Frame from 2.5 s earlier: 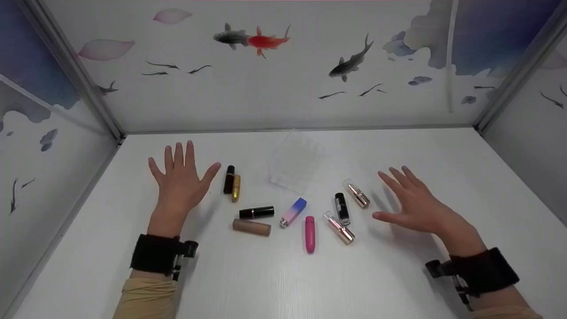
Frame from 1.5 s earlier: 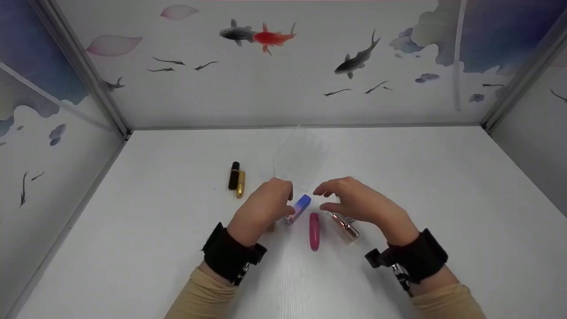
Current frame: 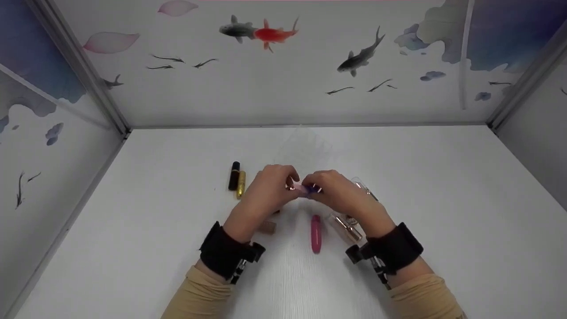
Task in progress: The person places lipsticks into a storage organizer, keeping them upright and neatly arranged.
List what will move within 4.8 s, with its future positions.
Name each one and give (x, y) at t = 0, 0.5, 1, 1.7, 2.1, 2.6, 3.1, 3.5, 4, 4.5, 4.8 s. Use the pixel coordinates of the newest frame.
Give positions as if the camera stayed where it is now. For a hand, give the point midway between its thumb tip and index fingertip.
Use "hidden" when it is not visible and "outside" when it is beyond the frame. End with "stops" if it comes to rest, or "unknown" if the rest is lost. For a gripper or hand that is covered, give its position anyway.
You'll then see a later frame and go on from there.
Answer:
blue and pink gradient lipstick: (303, 189) (305, 164) (312, 164) (309, 170) (309, 170) (308, 172) (308, 175) stops
left hand: (305, 188) (309, 158) (317, 155) (316, 161) (316, 161) (315, 163) (314, 166) stops
right hand: (307, 194) (308, 169) (314, 160) (315, 164) (315, 164) (313, 167) (313, 168) (311, 170) stops

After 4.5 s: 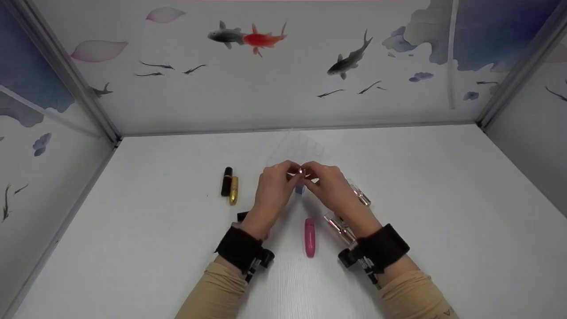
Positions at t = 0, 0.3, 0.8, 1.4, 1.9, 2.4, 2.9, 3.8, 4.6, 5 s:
hot pink lipstick: (309, 237) (309, 237) (309, 237) (309, 237) (310, 229) (303, 219) (297, 178) (308, 159) (309, 153) (311, 157)
left hand: (305, 173) (306, 173) (301, 180) (307, 235) (306, 241) (305, 221) (303, 177) (314, 154) stops
right hand: (304, 177) (304, 177) (313, 183) (313, 220) (317, 226) (314, 219) (306, 188) (315, 155) stops

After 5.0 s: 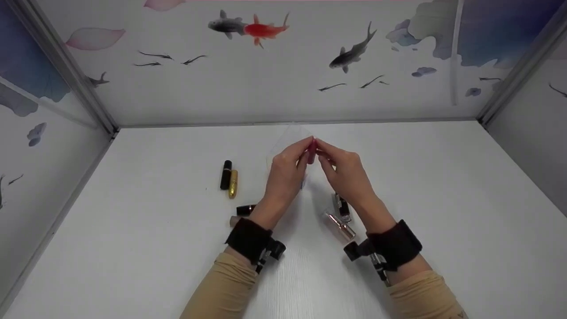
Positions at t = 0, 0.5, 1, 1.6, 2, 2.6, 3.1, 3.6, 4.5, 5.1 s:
hot pink lipstick: (312, 152) (309, 155) (308, 159) (308, 162) (307, 163) stops
left hand: (315, 148) (311, 151) (309, 153) (310, 156) (309, 158) (309, 160) (310, 162) (308, 161) (307, 160) (323, 195)
right hand: (321, 150) (319, 154) (317, 157) (316, 159) (318, 161) (317, 164) (316, 166) (317, 166) (318, 180) (340, 213)

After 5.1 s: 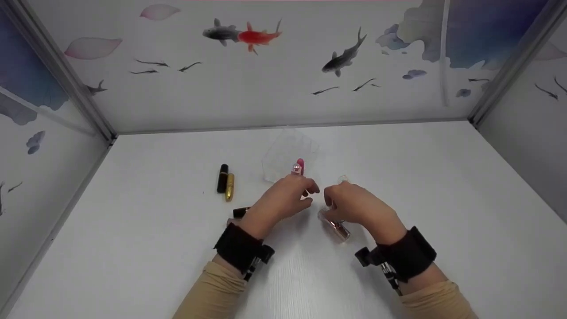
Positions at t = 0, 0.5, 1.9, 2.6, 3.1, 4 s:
rose gold lipstick with clear cap: (335, 226) (334, 226) (326, 171) (312, 156) (311, 156) (310, 142)
left hand: (318, 196) (324, 208) (319, 162) (312, 149) (312, 144) (312, 131)
right hand: (334, 213) (340, 224) (322, 174) (314, 157) (314, 151) (318, 135)

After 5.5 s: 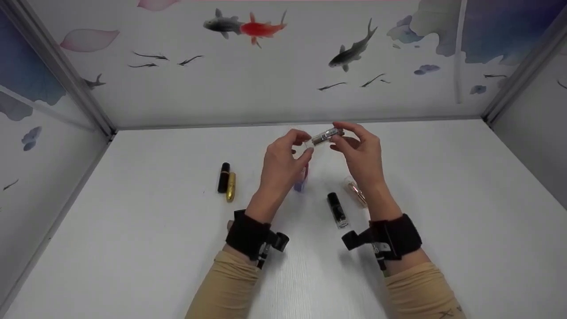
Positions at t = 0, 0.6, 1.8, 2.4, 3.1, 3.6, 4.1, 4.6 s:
rose gold lipstick with clear cap: (323, 137) (319, 138) (312, 141) (310, 147) (309, 151) (310, 154) stops
left hand: (315, 146) (324, 138) (313, 139) (313, 144) (314, 148) (315, 152) stops
right hand: (335, 133) (331, 130) (324, 138) (322, 143) (322, 148) (320, 151) stops

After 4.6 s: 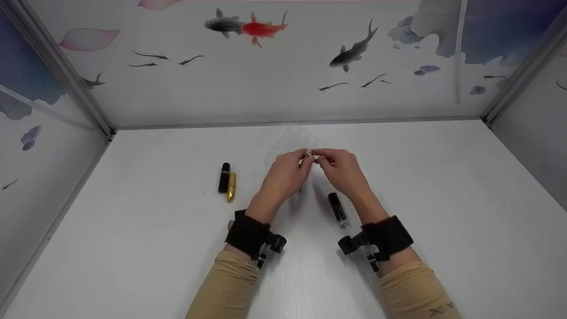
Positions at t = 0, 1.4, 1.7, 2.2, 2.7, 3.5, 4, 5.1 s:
black lipstick with clear end: (338, 209) (338, 209) (338, 209) (338, 209) (332, 205) (326, 182) (319, 163) (321, 152)
left hand: (316, 156) (330, 188) (336, 207) (339, 213) (328, 217) (323, 193) (315, 164) (323, 145)
right hand: (319, 155) (333, 184) (334, 189) (333, 196) (337, 197) (334, 170) (334, 163) (326, 160)

